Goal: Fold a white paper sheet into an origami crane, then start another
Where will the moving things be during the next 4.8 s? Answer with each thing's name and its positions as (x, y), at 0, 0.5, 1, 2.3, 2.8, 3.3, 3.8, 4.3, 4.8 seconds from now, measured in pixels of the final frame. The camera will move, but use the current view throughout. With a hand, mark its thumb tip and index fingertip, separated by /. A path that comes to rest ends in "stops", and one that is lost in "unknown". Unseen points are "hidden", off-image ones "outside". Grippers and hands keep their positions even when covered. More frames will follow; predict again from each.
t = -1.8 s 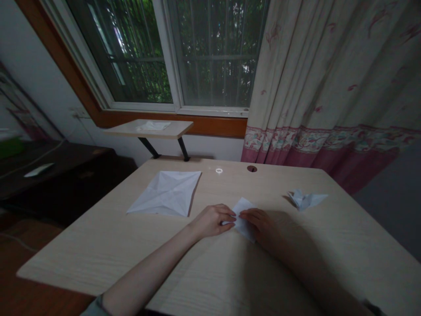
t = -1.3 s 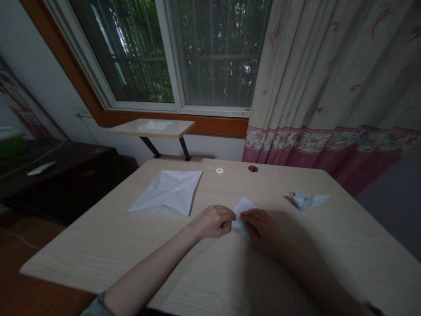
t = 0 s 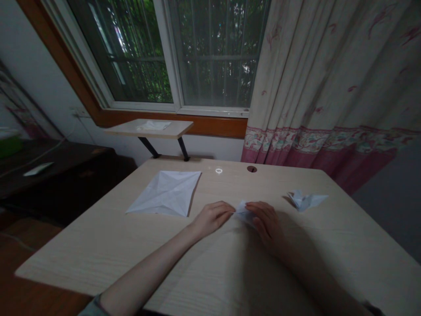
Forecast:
left hand: (231, 213)/(236, 214) (231, 210)/(231, 207) (232, 216)/(236, 214) (231, 217)/(236, 219) (231, 215)/(234, 210) (238, 243)/(238, 208) (238, 231)/(237, 206) (239, 236)/(237, 206) (240, 236)/(238, 196)
right hand: (257, 218)/(247, 209) (260, 213)/(265, 199) (256, 216)/(248, 213) (251, 220)/(242, 214) (252, 219)/(243, 214) (255, 224)/(242, 215) (255, 231)/(242, 215) (253, 224)/(244, 213) (254, 218)/(248, 210)

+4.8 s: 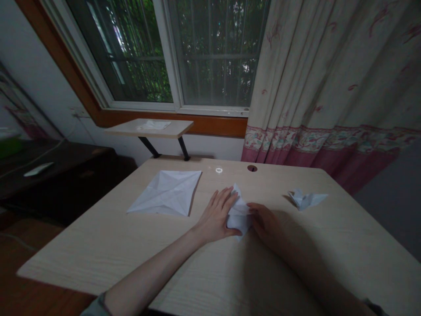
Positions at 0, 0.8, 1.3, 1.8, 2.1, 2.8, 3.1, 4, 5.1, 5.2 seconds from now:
left hand: (241, 235)/(239, 195) (240, 236)/(239, 209) (240, 238)/(239, 201) (239, 238)/(239, 200) (239, 237)/(240, 201) (239, 237)/(238, 199) (239, 232)/(237, 199) (236, 225)/(236, 195) (224, 203)/(228, 193) (225, 205)/(229, 195)
right hand: (255, 217)/(248, 209) (256, 210)/(251, 205) (258, 209)/(256, 204) unknown

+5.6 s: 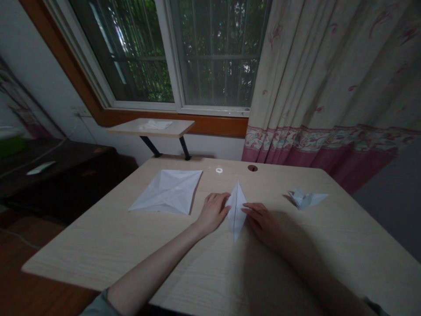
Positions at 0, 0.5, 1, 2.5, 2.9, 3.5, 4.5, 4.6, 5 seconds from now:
partly folded white origami paper: (237, 210) (237, 214) (238, 214) (238, 220) stops
left hand: (229, 207)/(231, 197) (232, 212)/(232, 197) (231, 214)/(232, 191) (234, 211)/(236, 205) (232, 214)/(238, 211) (241, 236)/(235, 218) (242, 246)/(238, 215) (242, 244)/(239, 214) (239, 223)/(239, 216)
right hand: (252, 217)/(241, 212) (252, 217)/(244, 211) (251, 214)/(248, 200) (252, 216)/(244, 213) (251, 217)/(243, 217) (253, 218)/(244, 218) (253, 218)/(245, 216) (254, 217)/(246, 214) (252, 220)/(249, 219)

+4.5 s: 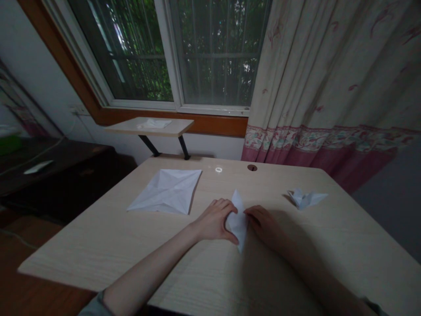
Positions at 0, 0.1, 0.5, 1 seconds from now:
left hand: (241, 246)/(237, 215) (241, 244)/(239, 214) (239, 223)/(238, 215) (224, 218)/(235, 212)
right hand: (253, 218)/(245, 216) (253, 216)/(245, 214) (251, 219)/(249, 219) (244, 236)/(243, 221)

